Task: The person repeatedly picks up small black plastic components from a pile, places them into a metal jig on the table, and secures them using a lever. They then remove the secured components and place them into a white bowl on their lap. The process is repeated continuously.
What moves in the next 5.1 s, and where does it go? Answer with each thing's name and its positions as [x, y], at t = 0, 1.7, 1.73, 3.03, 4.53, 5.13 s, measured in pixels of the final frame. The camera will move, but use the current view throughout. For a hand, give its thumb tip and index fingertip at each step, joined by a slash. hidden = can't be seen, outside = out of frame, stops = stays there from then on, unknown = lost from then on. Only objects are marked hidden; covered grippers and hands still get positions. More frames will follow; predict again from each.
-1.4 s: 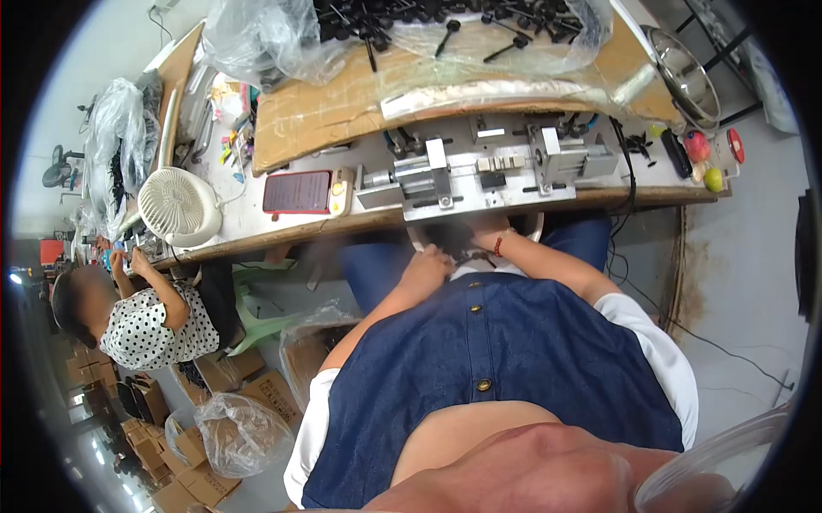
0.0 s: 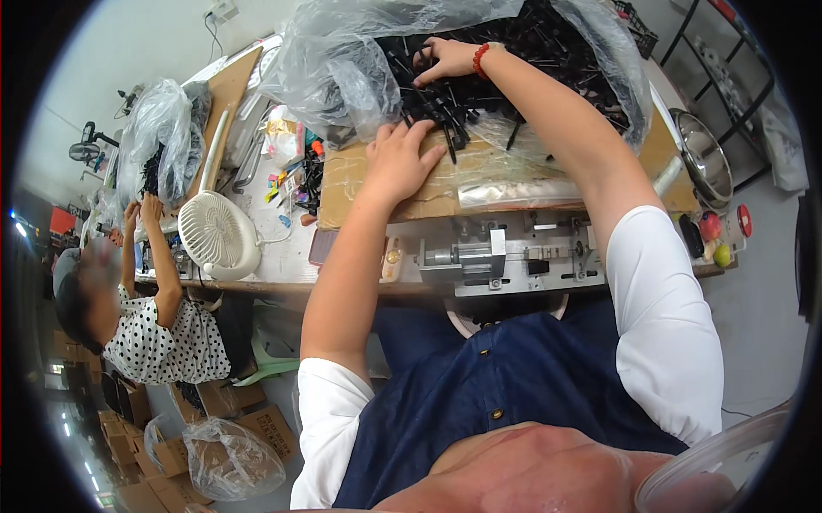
black plastic stem with knob: [515, 131] [580, 158] [581, 159] [543, 277] hidden hidden
black plastic stem with knob: hidden [487, 152] [487, 152] [517, 270] [536, 283] hidden
left hand: [441, 149]/[428, 124] [473, 151]/[472, 139] [473, 143]/[472, 134] [513, 300]/[520, 280] [520, 197]/[527, 185] [487, 133]/[486, 121]
right hand: [415, 87]/[416, 68] [588, 116]/[589, 110] [593, 117]/[592, 111] [594, 201]/[597, 189] [552, 286]/[553, 275] [548, 263]/[551, 247]

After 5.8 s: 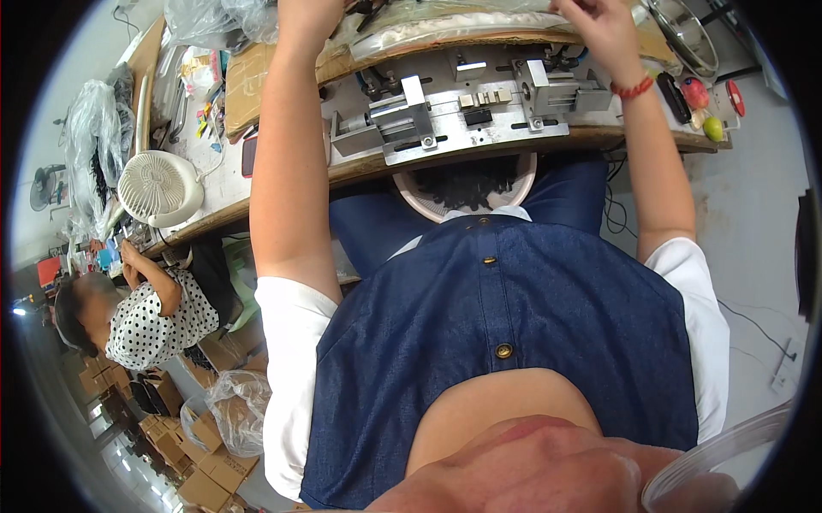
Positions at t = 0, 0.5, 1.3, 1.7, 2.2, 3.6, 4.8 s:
left hand: outside outside [471, 138]/[473, 118] [490, 136]/[489, 120] [365, 11]/outside [436, 61]/[436, 42] [455, 115]/[460, 96]
right hand: [547, 10]/[544, 0] [480, 135]/[482, 121] outside outside [497, 140]/[491, 123] [509, 126]/[505, 108] [474, 196]/[471, 194]

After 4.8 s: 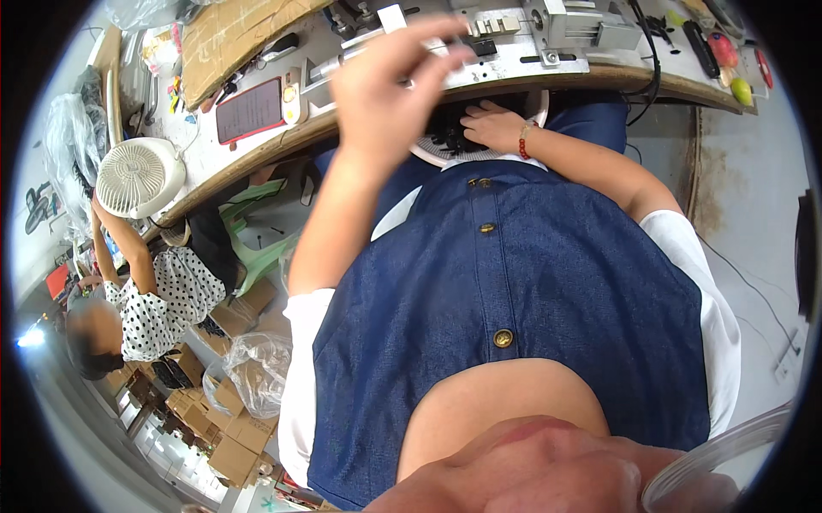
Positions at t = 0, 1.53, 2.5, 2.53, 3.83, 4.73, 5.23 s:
black plastic stem with knob: hidden [490, 149] [418, 144] [419, 143] hidden hidden hidden
left hand: [444, 48]/[448, 25] [491, 149]/[496, 149] [418, 152]/[421, 139] [420, 150]/[424, 137] [451, 129]/[450, 115] [443, 127]/[436, 119] [451, 128]/[449, 140]
right hand: [478, 136]/[475, 133] [503, 107]/[506, 120] [479, 147]/[484, 138] [479, 146]/[483, 138] [458, 131]/[467, 120] [462, 131]/[463, 127] [460, 114]/[460, 118]

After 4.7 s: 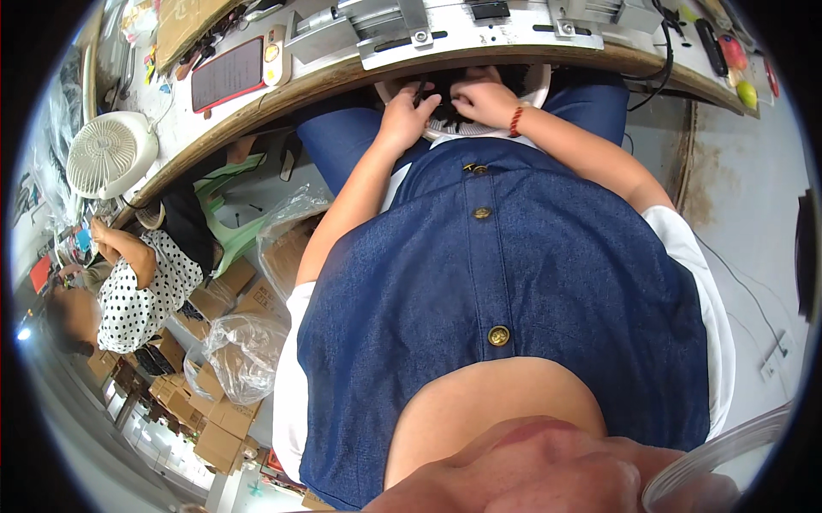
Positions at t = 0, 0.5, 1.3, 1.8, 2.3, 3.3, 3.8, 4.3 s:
handful of black plastic stems: [424, 96] [440, 96] [430, 97] [443, 112] [456, 106] hidden hidden hidden
left hand: [437, 98]/[429, 90] [445, 99]/[442, 112] [442, 96]/[429, 94] [443, 112]/[442, 124] [465, 116]/[452, 119] unknown
right hand: [457, 104]/[457, 100] [455, 85]/[455, 89] [470, 108]/[466, 99] [478, 113]/[477, 105] [484, 116]/[482, 114] unknown

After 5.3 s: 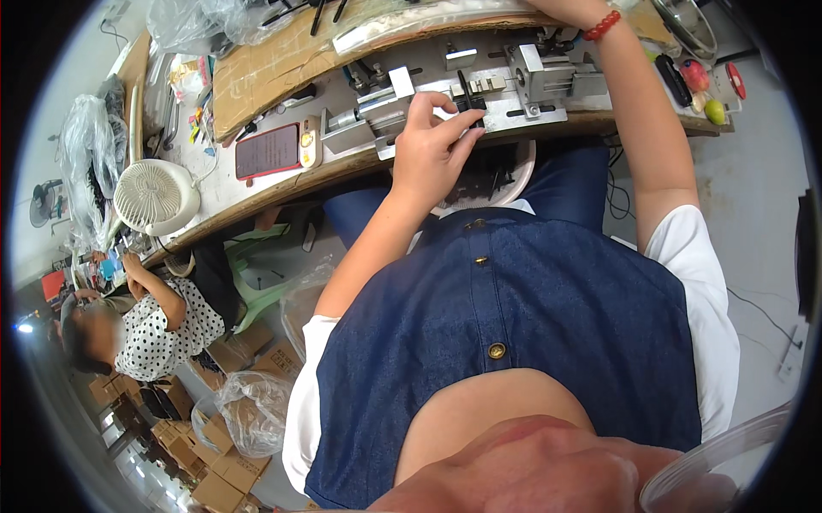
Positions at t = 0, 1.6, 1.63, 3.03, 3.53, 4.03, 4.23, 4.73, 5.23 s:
black plastic stem with knob: hidden [435, 16] [446, 33] hidden hidden hidden hidden hidden hidden
black plastic stem with knob: hidden hidden hidden hidden hidden [472, 95] [470, 90] [477, 113] hidden
black plastic stem with knob: hidden hidden hidden hidden hidden hidden hidden [486, 89] [461, 87]
left hand: [476, 133]/[479, 115] [453, 48]/[449, 27] [459, 68]/[456, 45] outside outside [478, 130]/[484, 112] [480, 126]/[484, 107] [407, 29]/[416, 6] outside
right hand: outside [490, 106]/[483, 87] [494, 96]/[487, 75] [492, 126]/[482, 113] outside outside outside [505, 122]/[499, 102] [479, 125]/[473, 111]

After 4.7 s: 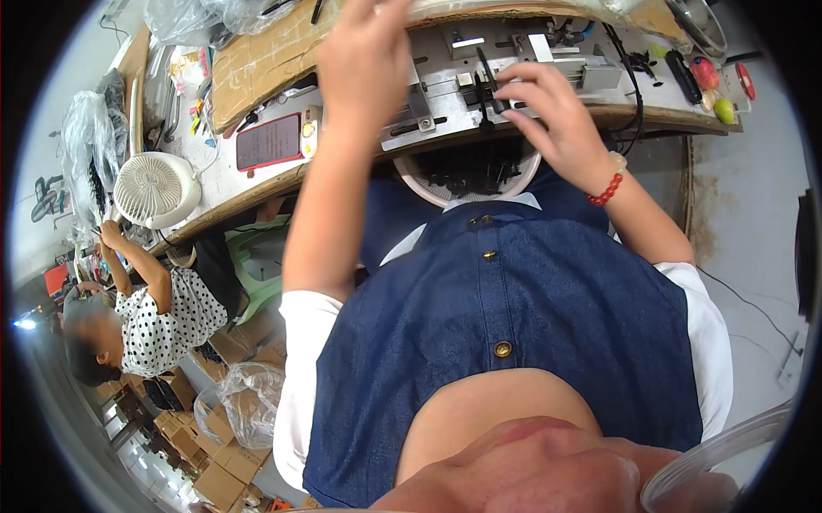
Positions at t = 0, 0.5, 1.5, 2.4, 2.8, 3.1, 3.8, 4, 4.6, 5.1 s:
black plastic stem with knob: [491, 80] [464, 78] hidden hidden hidden hidden hidden hidden hidden hidden
black plastic stem with knob: hidden hidden hidden [471, 95] [459, 76] hidden hidden hidden hidden hidden
black plastic stem with knob: hidden hidden hidden hidden hidden [446, 65] [458, 71] [453, 118] hidden hidden
black plastic stem with knob: hidden hidden hidden hidden hidden hidden hidden [499, 78] [463, 78] hidden
left hand: [407, 18]/outside outside [478, 118]/[475, 102] outside outside [453, 91]/[453, 71] [475, 102]/[479, 78] outside outside [486, 122]/[482, 106]
right hand: [510, 114]/[504, 93] [483, 117]/[477, 103] outside [490, 125]/[480, 109] [481, 117]/[472, 101] outside [539, 6]/outside [508, 108]/[500, 84] [476, 119]/[472, 100] outside

